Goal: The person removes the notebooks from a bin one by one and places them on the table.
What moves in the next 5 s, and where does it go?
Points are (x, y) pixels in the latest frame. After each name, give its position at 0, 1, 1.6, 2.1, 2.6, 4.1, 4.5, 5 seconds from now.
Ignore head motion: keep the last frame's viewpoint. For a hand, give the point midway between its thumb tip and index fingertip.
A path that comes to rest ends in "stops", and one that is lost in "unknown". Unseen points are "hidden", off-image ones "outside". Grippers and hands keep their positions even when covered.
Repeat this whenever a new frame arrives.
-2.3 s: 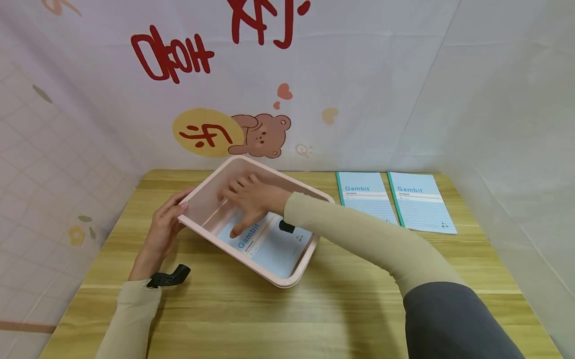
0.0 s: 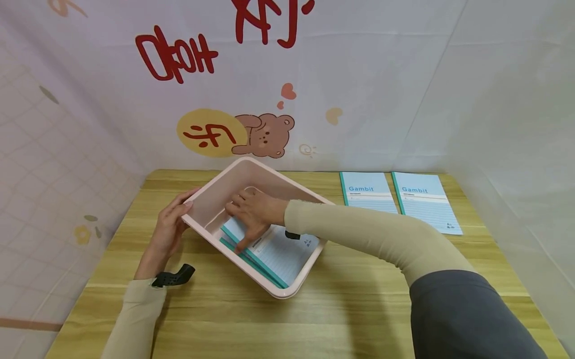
light blue Gambit notebook: (270, 243) (269, 237) (261, 226) (256, 215) (256, 193) (406, 179) (425, 193) (445, 228)
right hand: (233, 232) (231, 232) (224, 215) (218, 202) (218, 165) (390, 141) (411, 160) (423, 197)

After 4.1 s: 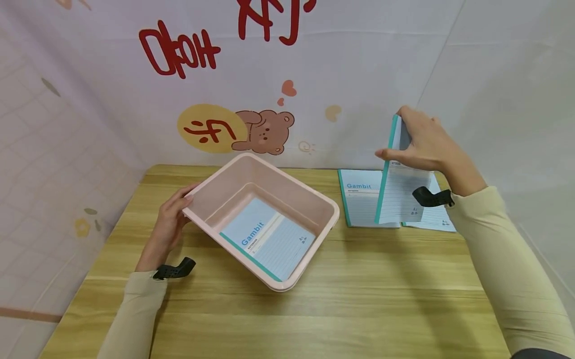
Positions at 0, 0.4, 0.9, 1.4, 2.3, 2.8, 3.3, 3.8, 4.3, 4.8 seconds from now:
light blue Gambit notebook: (403, 175) (421, 189) (440, 223) (446, 250) (452, 273) stops
right hand: (388, 139) (408, 158) (419, 194) (414, 218) (410, 244) (412, 243) (407, 222) (398, 195) (371, 173) (345, 159)

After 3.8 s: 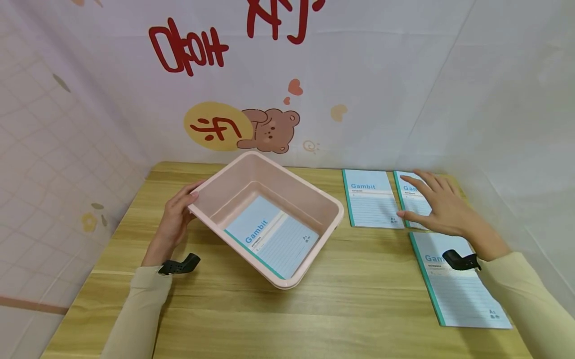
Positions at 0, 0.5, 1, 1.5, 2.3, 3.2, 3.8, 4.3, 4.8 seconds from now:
right hand: (403, 196) (377, 173) (351, 159) (325, 149) (273, 152) (240, 181) (234, 205) (235, 221) (235, 232)

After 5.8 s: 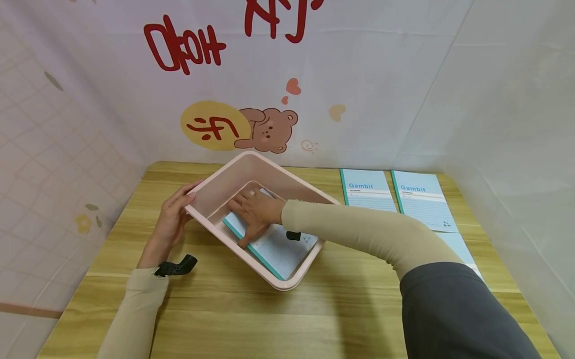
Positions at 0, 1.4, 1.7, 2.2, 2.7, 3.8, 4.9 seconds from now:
light blue Gambit notebook: (271, 235) (263, 216) (264, 207) (278, 183) (327, 152) (392, 212) (386, 268)
right hand: (234, 228) (220, 204) (224, 189) (239, 144) (294, 109) (366, 180) (354, 239)

